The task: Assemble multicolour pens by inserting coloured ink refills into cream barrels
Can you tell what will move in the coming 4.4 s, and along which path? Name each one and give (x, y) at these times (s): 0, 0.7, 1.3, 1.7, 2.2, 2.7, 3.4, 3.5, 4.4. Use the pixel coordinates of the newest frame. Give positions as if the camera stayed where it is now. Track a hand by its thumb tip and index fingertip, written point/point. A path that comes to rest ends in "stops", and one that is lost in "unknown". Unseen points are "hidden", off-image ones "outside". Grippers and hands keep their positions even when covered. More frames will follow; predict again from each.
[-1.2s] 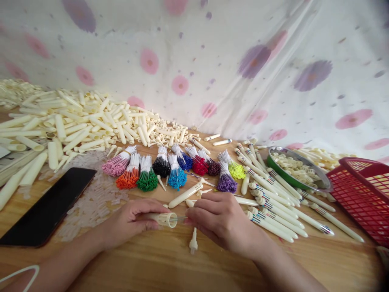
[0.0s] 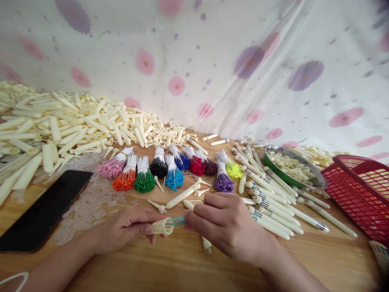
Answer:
cream slotted pen barrel: (158, 228) (157, 227) (158, 227) (158, 219) (158, 221) (158, 222) (157, 225) (157, 225) (154, 215)
left hand: (156, 227)/(172, 223) (155, 227)/(172, 219) (156, 228)/(171, 219) (156, 225)/(167, 212) (154, 224)/(166, 214) (153, 224)/(166, 213) (154, 225)/(171, 215) (153, 225)/(171, 215) (153, 219)/(164, 209)
right hand: (190, 220)/(188, 218) (190, 220)/(189, 219) (189, 219)/(194, 224) (187, 218)/(190, 221) (188, 218)/(186, 214) (189, 219)/(187, 215) (189, 219)/(187, 217) (189, 219)/(187, 217) (188, 220)/(185, 215)

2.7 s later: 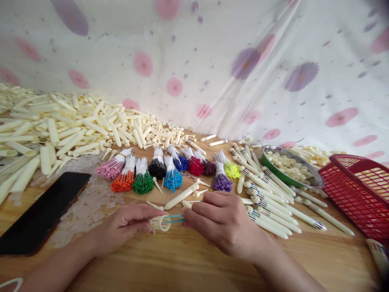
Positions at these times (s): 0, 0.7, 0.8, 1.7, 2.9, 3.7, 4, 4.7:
cream slotted pen barrel: (156, 223) (155, 226) (156, 226) (153, 216) (155, 213) (140, 213) (108, 189) (105, 195)
teal tweezers: (181, 219) (181, 220) (181, 220) (179, 219) (167, 191) (218, 213) (217, 211) (215, 206)
left hand: (152, 225)/(165, 215) (152, 227)/(169, 216) (152, 226)/(169, 216) (151, 220)/(162, 210) (159, 218)/(166, 209) (156, 203)/(155, 200) (112, 175)/(114, 173) (111, 174)/(111, 173)
right hand: (187, 220)/(185, 216) (187, 219)/(185, 217) (187, 220)/(185, 218) (185, 221)/(183, 215) (175, 196)/(175, 204) (213, 199)/(215, 203) (193, 182)/(195, 187) (120, 187)/(117, 177)

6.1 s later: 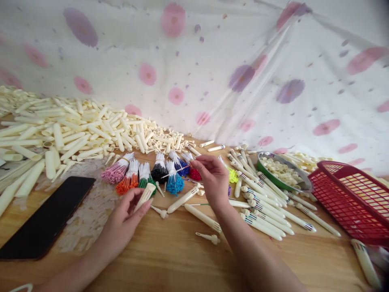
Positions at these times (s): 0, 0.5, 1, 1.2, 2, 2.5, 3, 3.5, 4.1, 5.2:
cream slotted pen barrel: (142, 202) (151, 207) (154, 210) (154, 211) (152, 213) (151, 211) (152, 213) (152, 213) (154, 217) (131, 208)
orange ink refill: (177, 171) (180, 184) (176, 188) (176, 190) (164, 201) (164, 198) (165, 200) (166, 201) (162, 212) hidden
left hand: (151, 201)/(149, 194) (157, 209)/(157, 203) (158, 213)/(159, 206) (159, 214)/(160, 207) (159, 213)/(161, 206) (158, 212)/(159, 205) (159, 215)/(161, 207) (159, 216)/(160, 207) (160, 219)/(162, 214) (141, 187)/(136, 193)
right hand: (191, 163)/(195, 162) (195, 171)/(199, 170) (189, 173)/(192, 173) (184, 177)/(187, 177) (162, 197)/(163, 200) (168, 201)/(166, 202) (169, 202)/(166, 203) (169, 202)/(171, 200) (169, 208)/(172, 194) (143, 190)/(142, 180)

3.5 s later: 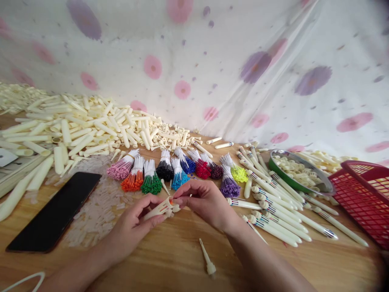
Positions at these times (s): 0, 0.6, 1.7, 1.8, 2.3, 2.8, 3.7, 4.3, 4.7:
cream slotted pen barrel: (156, 212) (159, 216) (135, 206) (136, 207) (138, 206) (153, 204) (158, 211) stops
orange ink refill: (170, 201) (167, 212) hidden hidden hidden hidden hidden hidden hidden
green ink refill: hidden hidden (148, 183) (148, 183) (148, 185) (187, 177) (177, 200) (173, 205) (170, 209)
left hand: (164, 215)/(165, 206) (165, 219)/(166, 214) (145, 185)/(140, 191) (146, 184)/(140, 191) (148, 185)/(143, 191) (162, 205)/(158, 203) (162, 212)/(161, 210) (162, 212)/(161, 211) (163, 215)/(163, 213)
right hand: (173, 202)/(176, 200) (173, 209)/(177, 194) (148, 187)/(147, 178) (148, 187)/(149, 177) (149, 187)/(151, 186) (208, 169)/(209, 170) (182, 194)/(183, 196) (174, 203)/(173, 210) (173, 207)/(169, 211)

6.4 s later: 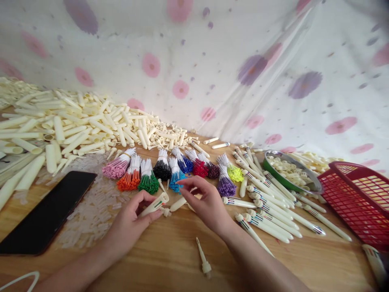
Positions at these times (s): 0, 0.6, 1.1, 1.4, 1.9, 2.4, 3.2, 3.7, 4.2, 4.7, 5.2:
cream slotted pen barrel: (153, 207) (149, 198) (154, 193) (153, 193) (160, 213) (161, 216) (162, 217) (162, 216) (162, 220) (162, 221) (166, 221)
black ink refill: hidden hidden (164, 170) (163, 173) (195, 177) (190, 191) (185, 196) (177, 201) (178, 205) (178, 206) (177, 212)
left hand: (162, 210)/(157, 206) (158, 199)/(152, 197) (164, 192)/(158, 192) (162, 184)/(157, 184) (172, 209)/(163, 207) (173, 214)/(174, 214) (173, 216)/(176, 212) (172, 217)/(176, 210) (173, 219)/(176, 216) (173, 221)/(176, 217) (175, 227)/(178, 217)
right hand: (180, 189)/(175, 187) (165, 175)/(163, 163) (166, 174)/(167, 164) (165, 175)/(165, 166) (217, 167)/(226, 164) (202, 179)/(210, 174) (192, 184)/(201, 180) (174, 203)/(183, 196) (181, 203)/(186, 193) (181, 206)/(185, 194) (186, 217)/(182, 197)

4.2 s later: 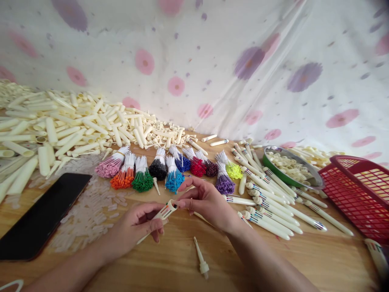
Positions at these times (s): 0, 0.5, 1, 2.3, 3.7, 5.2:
cream slotted pen barrel: (157, 221) (158, 222) (162, 222) (153, 212) (158, 222) (159, 224)
light blue ink refill: hidden hidden hidden (173, 184) (186, 195) (187, 195)
left hand: (169, 220)/(172, 216) (168, 222)/(173, 218) (171, 227)/(174, 218) (166, 208)/(163, 203) (164, 215)/(174, 214) (166, 216)/(177, 214)
right hand: (175, 204)/(181, 193) (175, 206)/(180, 194) (181, 217)/(177, 197) (176, 191)/(172, 188) (200, 180)/(203, 180) (197, 184)/(200, 184)

